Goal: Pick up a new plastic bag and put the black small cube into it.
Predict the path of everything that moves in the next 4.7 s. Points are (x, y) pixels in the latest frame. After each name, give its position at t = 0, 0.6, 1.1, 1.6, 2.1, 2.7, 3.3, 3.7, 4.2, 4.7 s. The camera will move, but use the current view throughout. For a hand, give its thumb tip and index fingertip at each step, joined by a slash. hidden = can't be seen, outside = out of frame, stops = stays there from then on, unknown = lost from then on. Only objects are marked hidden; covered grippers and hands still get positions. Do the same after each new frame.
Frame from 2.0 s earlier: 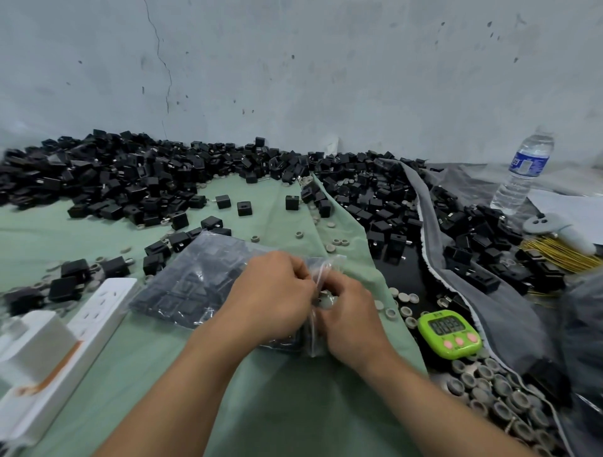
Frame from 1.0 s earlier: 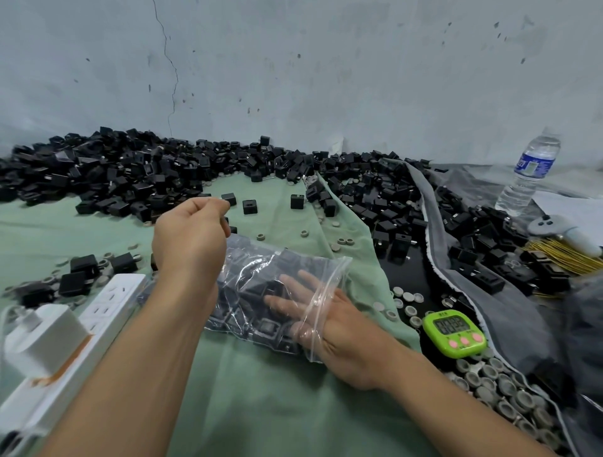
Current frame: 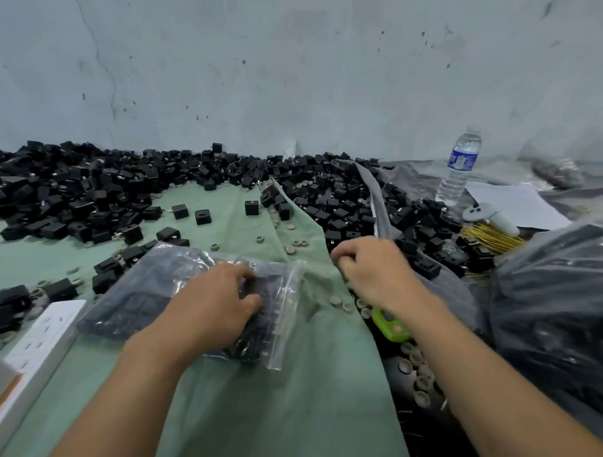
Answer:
small black cube: (426, 268) (369, 291) (319, 310) (293, 302) hidden hidden hidden hidden hidden hidden
left hand: (260, 292)/(259, 273) (306, 294)/(280, 292) (271, 285)/(251, 302) (275, 290)/(261, 305) (278, 288)/(265, 300) (284, 286)/(270, 299) (140, 223)/(150, 228) (148, 226)/(163, 225) (232, 263)/(235, 282) (295, 290)/(256, 314)
right hand: (346, 255)/(328, 256) (344, 259)/(352, 264) (342, 293)/(313, 284) (281, 321)/(286, 299) (272, 311)/(267, 304) (268, 321)/(249, 312) (258, 329)/(229, 291) (263, 325)/(244, 292) (255, 329)/(229, 289) (269, 333)/(254, 326)

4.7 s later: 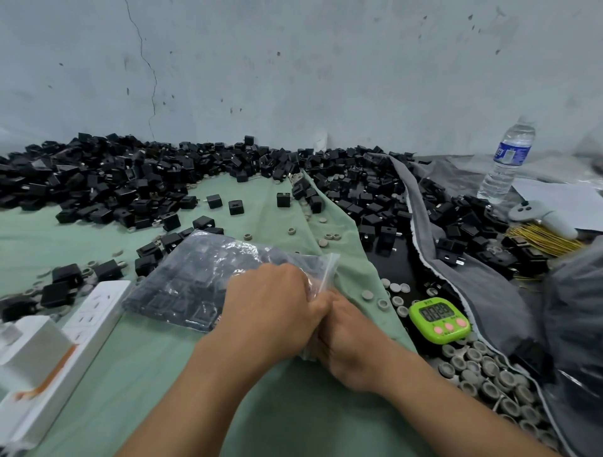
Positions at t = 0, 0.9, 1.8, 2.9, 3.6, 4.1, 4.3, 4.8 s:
small black cube: (450, 246) (450, 246) (450, 246) hidden (381, 269) (332, 283) hidden hidden
left hand: (331, 283)/(290, 305) (239, 241)/(243, 250) (319, 276)/(305, 291) (321, 291)/(299, 289) (269, 275)/(282, 274) (327, 299)/(297, 295) (314, 286)/(296, 294) (309, 297)/(306, 303)
right hand: (303, 324)/(287, 316) (388, 241)/(370, 230) (308, 300)/(302, 298) (440, 254)/(444, 238) (375, 288)/(368, 263) (320, 298)/(319, 287) (323, 299)/(305, 288) (308, 305)/(293, 264)

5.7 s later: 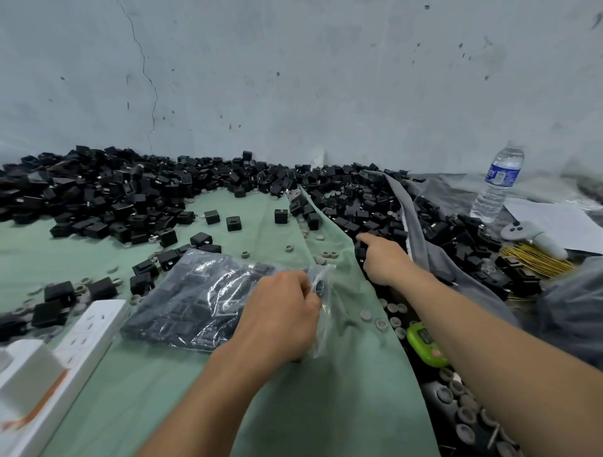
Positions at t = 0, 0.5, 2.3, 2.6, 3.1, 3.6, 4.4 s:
clear zip plastic bag of black cubes: (226, 303) (225, 306) (229, 307) (235, 313) (231, 307) (227, 305) (225, 304)
small black cube: (361, 252) (331, 306) hidden hidden hidden hidden hidden
small black cube: (445, 281) (445, 281) (445, 281) (443, 277) (441, 271) (348, 290) hidden
left hand: (309, 288)/(309, 305) (313, 290)/(311, 307) (316, 296)/(310, 316) (213, 253)/(224, 243) (275, 302)/(286, 291) (309, 295)/(301, 300) (319, 291)/(313, 301)
right hand: (371, 263)/(356, 239) (329, 301)/(330, 302) (309, 327)/(291, 317) (404, 275)/(384, 267) (450, 282)/(427, 270) (354, 290)/(335, 289) (316, 303)/(322, 312)

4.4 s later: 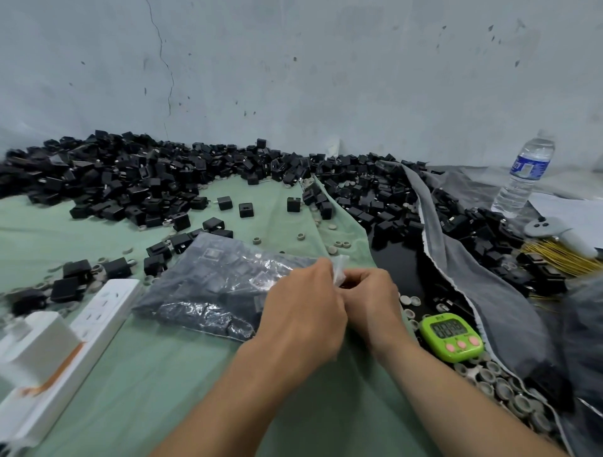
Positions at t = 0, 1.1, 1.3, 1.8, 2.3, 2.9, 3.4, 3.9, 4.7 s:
small black cube: (379, 239) (379, 239) (372, 231) (358, 272) (339, 298) hidden hidden hidden hidden
left hand: (331, 279)/(325, 288) (333, 297)/(326, 300) (334, 293)/(322, 298) (324, 288)/(318, 295) (321, 294)/(323, 295) (256, 253)/(266, 253) (326, 298)/(338, 289) (341, 302)/(348, 287) (363, 377)/(329, 356)
right hand: (326, 291)/(333, 301) (397, 233)/(388, 224) (376, 238)/(370, 213) (355, 283)/(359, 262) (324, 309)/(325, 310) (342, 311)/(311, 299) (376, 278)/(362, 262) (342, 263)/(347, 278) (346, 270)/(350, 273)

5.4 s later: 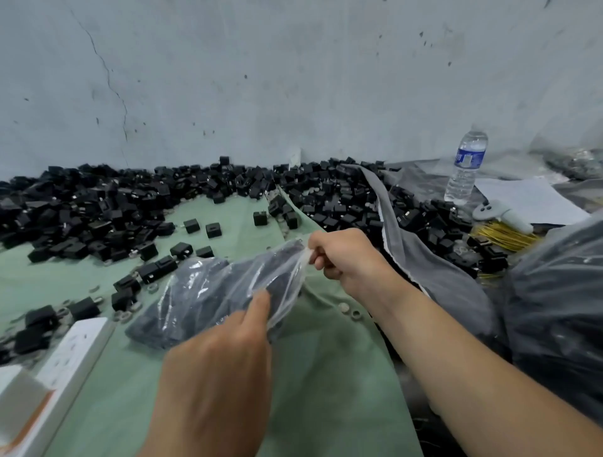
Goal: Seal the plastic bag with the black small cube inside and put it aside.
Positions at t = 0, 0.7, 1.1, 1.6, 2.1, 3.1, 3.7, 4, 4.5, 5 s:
clear zip plastic bag of black cubes: (224, 297) (294, 259) (296, 287) (291, 289) (292, 309) (283, 317) (282, 318) (281, 315) (286, 319) (293, 320)
left hand: (254, 363)/(266, 331) (131, 108)/(122, 119) (200, 163)/(205, 178) (191, 165)/(196, 175) (180, 184)/(180, 188) (165, 175)/(167, 183) (160, 181)/(167, 199) (162, 182)/(172, 206) (272, 157)/(258, 116) (339, 191)/(336, 195)
right hand: (312, 251)/(310, 260) (345, 76)/(349, 73) (389, 158)/(407, 184) (374, 181)/(371, 179) (382, 179)/(402, 177) (352, 178)/(368, 179) (349, 178)/(368, 178) (340, 189)/(346, 174) (344, 190)/(358, 178) (335, 198)/(333, 189)

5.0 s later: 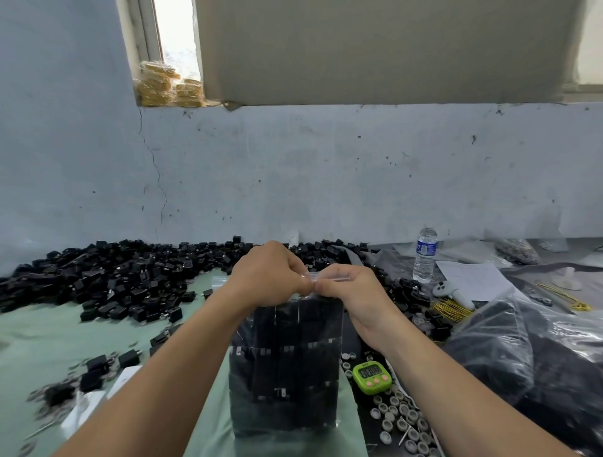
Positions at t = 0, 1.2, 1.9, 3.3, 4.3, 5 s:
left hand: (312, 286)/(310, 288) (299, 285)/(305, 279) (311, 283)/(310, 284) (299, 284)/(297, 286) (276, 283)/(273, 287) (266, 283)/(265, 282)
right hand: (310, 289)/(308, 285) (314, 289)/(312, 279) (312, 286)/(315, 283) (307, 288)/(306, 287) (298, 285)/(293, 292) (278, 286)/(274, 290)

